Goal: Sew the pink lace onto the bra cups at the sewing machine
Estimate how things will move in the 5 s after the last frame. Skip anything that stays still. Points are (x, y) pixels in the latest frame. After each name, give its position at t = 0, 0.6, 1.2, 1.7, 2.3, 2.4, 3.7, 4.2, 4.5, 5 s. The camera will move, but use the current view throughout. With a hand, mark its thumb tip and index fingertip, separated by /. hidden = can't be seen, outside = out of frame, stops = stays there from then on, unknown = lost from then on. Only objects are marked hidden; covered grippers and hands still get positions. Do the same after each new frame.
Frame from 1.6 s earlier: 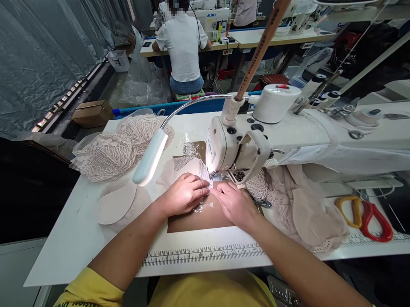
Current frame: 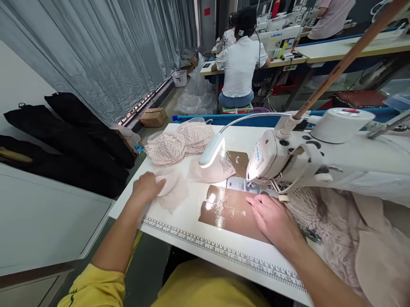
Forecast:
pink padded bra cup with lace: (168, 185) (233, 222) (234, 217) (235, 219) (230, 209) (230, 209) (227, 207) (227, 206) (228, 204) (227, 195)
left hand: (168, 178)/(159, 180) (232, 202)/(242, 191) (236, 185)/(241, 185) (244, 202)/(249, 193) (237, 195)/(247, 192) (239, 195)/(247, 194) (237, 198)/(250, 198) (237, 198)/(251, 195) (241, 196)/(252, 194) (240, 193)/(250, 189)
right hand: (256, 205)/(247, 199) (249, 215)/(249, 220) (249, 207)/(246, 201) (251, 204)/(248, 196) (259, 202)/(251, 194) (264, 202)/(252, 196) (262, 201)/(250, 194) (259, 202)/(248, 195) stops

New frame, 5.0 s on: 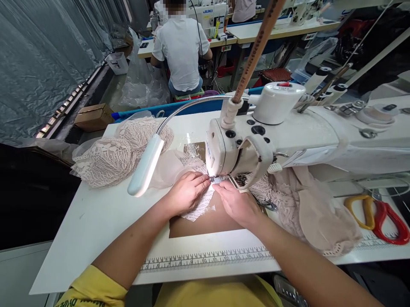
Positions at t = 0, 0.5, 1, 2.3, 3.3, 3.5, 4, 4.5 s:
pink padded bra cup with lace: (195, 194) (192, 184) (191, 182) (191, 179) (189, 170) (189, 169) (197, 192) (192, 193)
left hand: (205, 191)/(214, 182) (206, 200)/(213, 191) (208, 196)/(215, 188) (212, 199)/(213, 184) (203, 190)/(211, 184) (204, 189)/(211, 182) (204, 199)/(206, 193) (209, 203)/(215, 193)
right hand: (223, 191)/(212, 185) (225, 192)/(211, 186) (225, 193)/(213, 187) (222, 204)/(214, 204) (226, 194)/(213, 186) (225, 194)/(212, 187) (228, 192)/(216, 186) (227, 195)/(217, 193)

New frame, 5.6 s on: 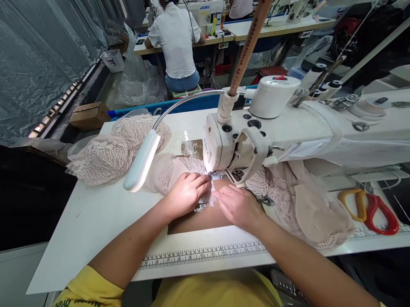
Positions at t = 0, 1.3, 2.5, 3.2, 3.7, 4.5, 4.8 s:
pink padded bra cup with lace: (187, 177) (170, 174) (190, 226) (186, 236) (187, 244) (196, 241) (199, 249)
dark metal thread snips: (265, 200) hidden (227, 205) (205, 207) (201, 209) (211, 203) (217, 210)
left hand: (202, 190)/(211, 184) (192, 181)/(196, 178) (195, 200)/(195, 197) (197, 210)/(198, 211) (200, 217)/(184, 219) (182, 212)/(188, 199) (173, 232)/(180, 220)
right hand: (223, 198)/(214, 195) (237, 199)/(230, 195) (230, 209)/(217, 194) (204, 207)/(197, 202) (202, 212)/(196, 206) (209, 209)/(212, 210) (215, 217)/(219, 215)

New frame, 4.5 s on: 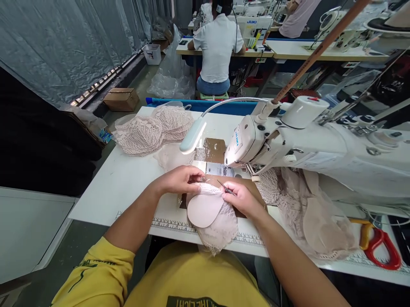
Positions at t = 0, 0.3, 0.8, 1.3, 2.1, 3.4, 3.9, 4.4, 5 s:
pink padded bra cup with lace: (173, 157) (173, 157) (173, 157) (173, 157) (186, 196) (190, 201) (192, 200) (192, 203) (190, 209)
pink padded bra cup with lace: (209, 212) (212, 216) (207, 221) (213, 225) (233, 228) (233, 226) (233, 226) (233, 226) (237, 230)
dark metal thread snips: (226, 188) (232, 193) (227, 191) (226, 190) (223, 187) (218, 180) (215, 185) (212, 185) (250, 208)
left hand: (200, 189)/(206, 182) (193, 199)/(196, 195) (208, 195)/(203, 198) (217, 200)/(210, 205) (199, 173)/(196, 176) (207, 187)/(208, 188) (211, 185)/(207, 187) (210, 187)/(207, 188) (193, 197)/(197, 192)
right hand: (222, 195)/(224, 197) (227, 200)/(230, 200) (222, 192)/(216, 187) (220, 193)/(215, 193) (215, 191)/(211, 183) (218, 180)/(210, 176) (210, 187)/(208, 184) (210, 188)/(208, 185) (244, 211)/(248, 211)

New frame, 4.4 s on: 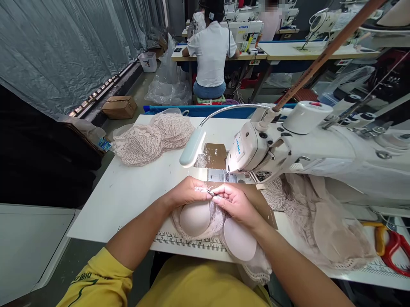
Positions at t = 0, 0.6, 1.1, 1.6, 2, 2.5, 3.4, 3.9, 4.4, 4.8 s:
pink padded bra cup with lace: (196, 217) (195, 221) (152, 187) (139, 144) stops
pink padded bra cup with lace: (242, 240) (244, 242) (159, 189) (146, 144) (147, 145) hidden hidden hidden hidden hidden
dark metal thread snips: (215, 194) (256, 215) (193, 169) (191, 165) (331, 224) (337, 228) (318, 227) (258, 227) (189, 219) (242, 206)
pink bra cup with loose lace and mesh: (335, 234) (335, 234) (335, 234) (335, 234) (335, 234) (342, 255) (257, 294) (157, 258) (163, 272) (154, 287)
pink bra cup with loose lace and mesh: hidden hidden hidden hidden hidden hidden (294, 221) (230, 208) (178, 198) (178, 198)
left hand: (214, 197)/(210, 197) (196, 208)/(200, 203) (134, 173)/(137, 176) (153, 153)/(148, 137) (175, 178)/(175, 162) (329, 243)/(314, 224) (242, 234)/(237, 239) (158, 221)/(169, 214) (179, 244)/(190, 213) (178, 249)/(183, 254)
right hand: (213, 198)/(211, 194) (251, 220)/(254, 220) (185, 171)/(181, 174) (195, 170)/(186, 169) (322, 220)/(321, 213) (340, 230)/(332, 230) (320, 235)/(309, 224) (271, 246)/(247, 226) (188, 227)/(190, 233) (234, 215)/(230, 207)

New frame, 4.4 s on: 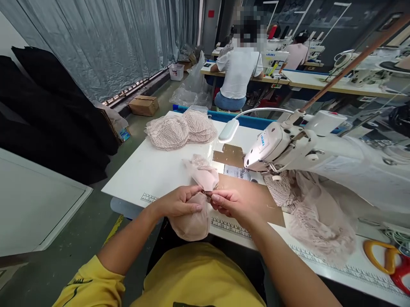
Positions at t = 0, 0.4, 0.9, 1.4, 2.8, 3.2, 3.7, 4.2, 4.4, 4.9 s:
dark metal thread snips: (209, 194) (254, 199) (280, 204) stops
pink bra cup with loose lace and mesh: (191, 220) (188, 221) (249, 240) (263, 221) (245, 211) (242, 213) (241, 217) (242, 217) (243, 216) (245, 216)
pink bra cup with loose lace and mesh: (204, 174) (204, 174) (203, 177) (167, 171) stops
left hand: (203, 207)/(210, 191) (204, 207)/(204, 216) (213, 195)/(216, 188) (202, 214)/(210, 185) (222, 191)/(214, 204) (225, 200)/(214, 213) (222, 200)/(221, 213) (232, 221)/(229, 213) (232, 220)/(229, 218) (234, 212)/(229, 216)
right hand: (212, 194)/(209, 205) (248, 201)/(244, 197) (256, 238)/(242, 225) (251, 246)/(245, 235) (261, 225)/(243, 238) (246, 217)/(243, 221) (240, 226)/(234, 224) (235, 219)/(239, 225) (239, 215)/(242, 224) (241, 214)/(238, 215)

